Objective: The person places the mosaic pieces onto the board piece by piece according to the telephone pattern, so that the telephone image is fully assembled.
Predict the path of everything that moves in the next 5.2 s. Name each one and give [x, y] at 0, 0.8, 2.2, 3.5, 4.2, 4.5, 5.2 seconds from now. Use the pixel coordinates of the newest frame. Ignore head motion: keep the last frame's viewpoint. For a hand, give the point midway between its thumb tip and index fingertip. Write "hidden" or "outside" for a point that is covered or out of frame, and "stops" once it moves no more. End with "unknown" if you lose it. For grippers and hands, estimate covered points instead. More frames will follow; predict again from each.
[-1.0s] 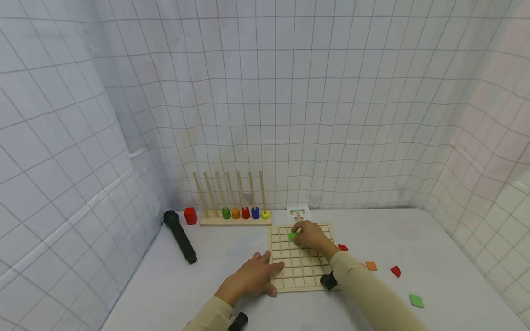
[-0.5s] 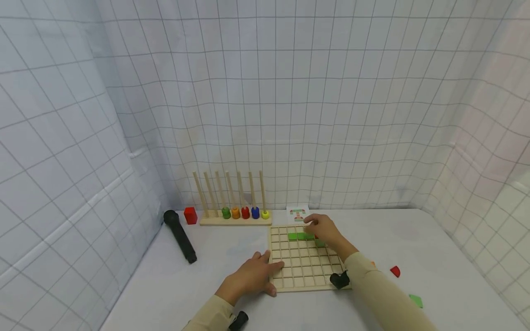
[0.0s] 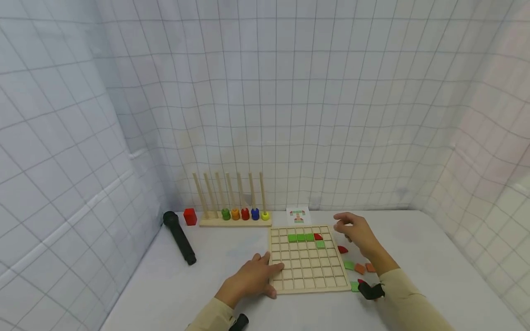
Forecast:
red quarter-circle tile: [343, 249] [343, 249] [348, 234] [343, 228] [326, 224] [313, 222] [292, 227]
right hand: [326, 221] [334, 245] [337, 237] [333, 227] [317, 223] [304, 221] [283, 225]

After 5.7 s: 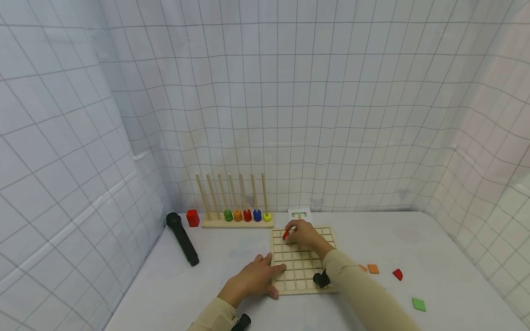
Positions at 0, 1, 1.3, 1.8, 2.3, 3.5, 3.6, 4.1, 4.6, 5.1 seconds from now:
right hand: [276, 236] [278, 240] [278, 240] [296, 221] [353, 233] [391, 273] [395, 281] [404, 303] [405, 296] [408, 300]

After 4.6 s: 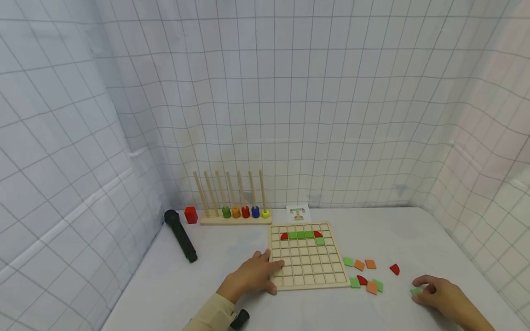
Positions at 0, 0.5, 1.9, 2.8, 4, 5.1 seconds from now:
light green square tile: [417, 291] [417, 294] [362, 233] [317, 219] [289, 236] [284, 244]
right hand: [402, 291] [405, 294] [352, 233] [308, 219] [280, 235] [278, 242]

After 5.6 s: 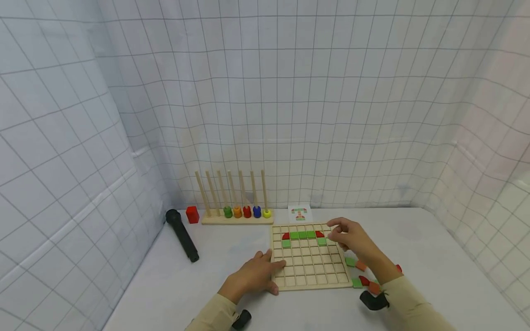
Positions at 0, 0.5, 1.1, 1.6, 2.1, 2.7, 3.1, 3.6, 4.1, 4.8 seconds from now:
orange square tile: [373, 265] [373, 265] [373, 265] [373, 264] [375, 264] [377, 244] [365, 231] [350, 226] [336, 224] [315, 231]
right hand: [319, 230] [367, 234] [368, 261] [365, 264] [367, 264] [366, 241] [355, 230] [341, 225] [328, 224] [306, 231]

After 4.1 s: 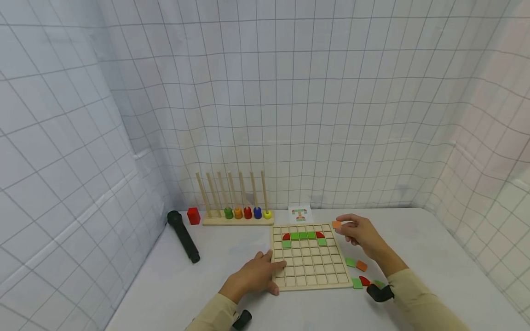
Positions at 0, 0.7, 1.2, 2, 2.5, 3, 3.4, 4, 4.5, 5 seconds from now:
orange square tile: [336, 224] [315, 231] [305, 236] [304, 242] stops
right hand: [328, 224] [306, 232] [297, 235] [295, 242] [297, 240] [339, 227] [362, 239] [358, 256] [355, 263] [354, 267]

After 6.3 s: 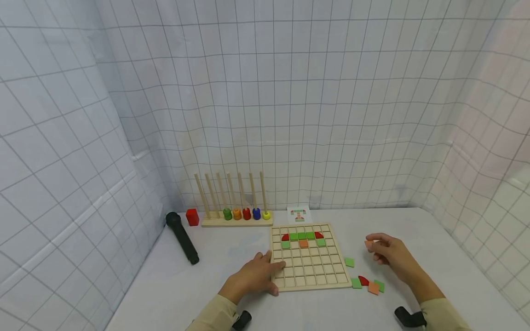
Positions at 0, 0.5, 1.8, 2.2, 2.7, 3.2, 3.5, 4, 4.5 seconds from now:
orange square tile: [369, 245] [362, 234] [320, 240] [309, 245] [305, 250] stops
right hand: [357, 242] [351, 231] [311, 241] [300, 246] [297, 251] [297, 251] [308, 242] [354, 249] [360, 273]

